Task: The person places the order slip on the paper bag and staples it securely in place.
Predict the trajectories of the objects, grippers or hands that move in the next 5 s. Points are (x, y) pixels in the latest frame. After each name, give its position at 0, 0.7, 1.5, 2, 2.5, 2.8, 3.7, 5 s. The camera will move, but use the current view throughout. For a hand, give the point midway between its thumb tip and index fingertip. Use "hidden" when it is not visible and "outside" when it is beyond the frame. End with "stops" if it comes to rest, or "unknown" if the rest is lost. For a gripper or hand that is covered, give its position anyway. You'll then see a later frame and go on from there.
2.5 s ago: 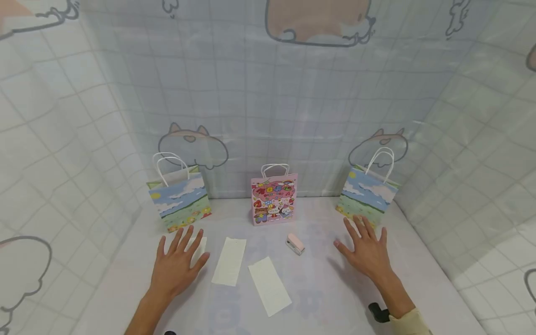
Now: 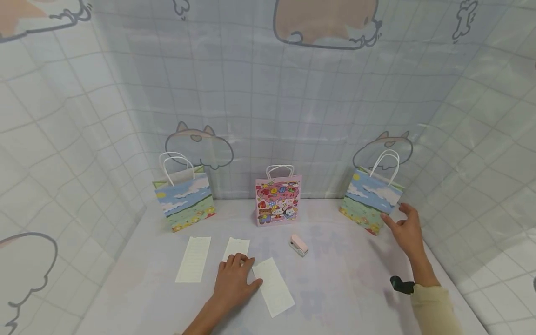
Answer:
blue and green landscape paper bag: (370, 201) (369, 201) (368, 203) (366, 204) (365, 206) (362, 207) (344, 207) (308, 229)
white paper order slip: (273, 287) (273, 287) (272, 287) (273, 289) (275, 292) (272, 289) (266, 284) (266, 278)
right hand: (390, 210) (385, 206) (382, 208) (381, 207) (380, 208) (375, 208) (357, 209) (323, 227)

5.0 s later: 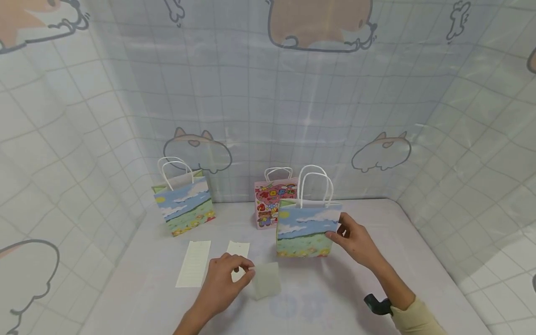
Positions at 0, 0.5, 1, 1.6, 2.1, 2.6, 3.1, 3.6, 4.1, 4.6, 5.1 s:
blue and green landscape paper bag: (307, 231) (293, 240) (283, 248) (274, 256) (272, 262) stops
white paper order slip: (265, 280) (269, 281) (269, 281) (262, 285) (272, 268) (273, 264) (270, 263) stops
left hand: (247, 273) (249, 275) (251, 276) (251, 273) (252, 268) (252, 263) (251, 259) (250, 256) (252, 252) (254, 248) (253, 247)
right hand: (322, 229) (308, 236) (298, 245) (288, 252) (286, 255) (286, 258) (286, 258) (286, 258) (285, 258) (285, 258) (283, 255)

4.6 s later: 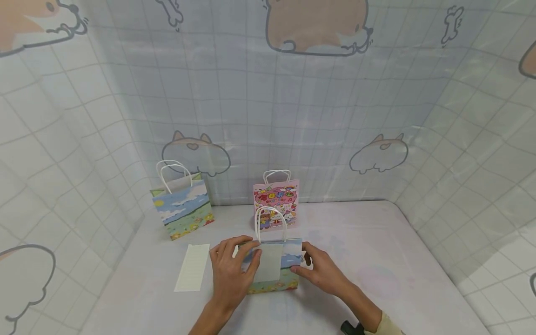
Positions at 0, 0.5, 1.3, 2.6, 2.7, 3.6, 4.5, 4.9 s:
right hand: (284, 260) (282, 257) (274, 245) (274, 246) (275, 246) (275, 245) (296, 233) (296, 249)

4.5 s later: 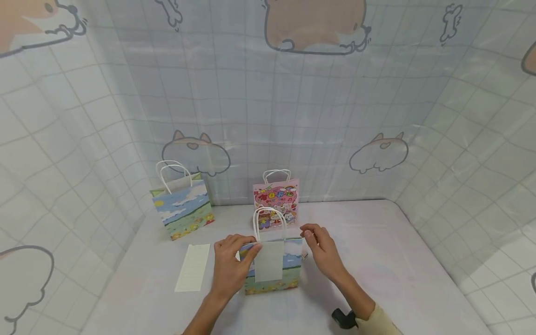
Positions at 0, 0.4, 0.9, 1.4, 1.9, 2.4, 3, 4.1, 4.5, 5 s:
small pink stapler: (303, 253) hidden hidden hidden (302, 252) (303, 251) (304, 244) (301, 225) (292, 221) (281, 225)
right hand: (296, 233) (297, 248) (297, 254) (297, 254) (295, 258) (295, 259) (298, 250) (295, 224) (283, 219) (272, 225)

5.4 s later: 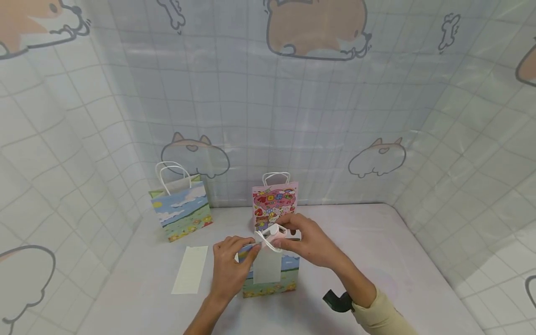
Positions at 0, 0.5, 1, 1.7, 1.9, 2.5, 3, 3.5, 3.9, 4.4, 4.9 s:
right hand: (266, 236) (262, 242) (262, 241) (256, 243) (255, 244) (255, 245) (255, 245) (261, 250) stops

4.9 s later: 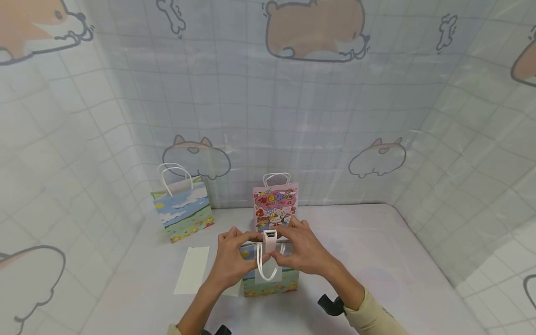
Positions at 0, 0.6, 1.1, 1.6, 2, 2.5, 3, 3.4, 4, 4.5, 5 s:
small pink stapler: (270, 241) (270, 242) (270, 245) (270, 245) (269, 244) (271, 243) (270, 243) (270, 243) (271, 244) (275, 238) (284, 231)
left hand: (260, 250) (260, 251) (260, 255) (260, 255) (259, 254) (251, 253) stops
right hand: (262, 246) (262, 249) (263, 254) (262, 253) (263, 254) (264, 251) (264, 252) (264, 252) (263, 252) (266, 246) (275, 236)

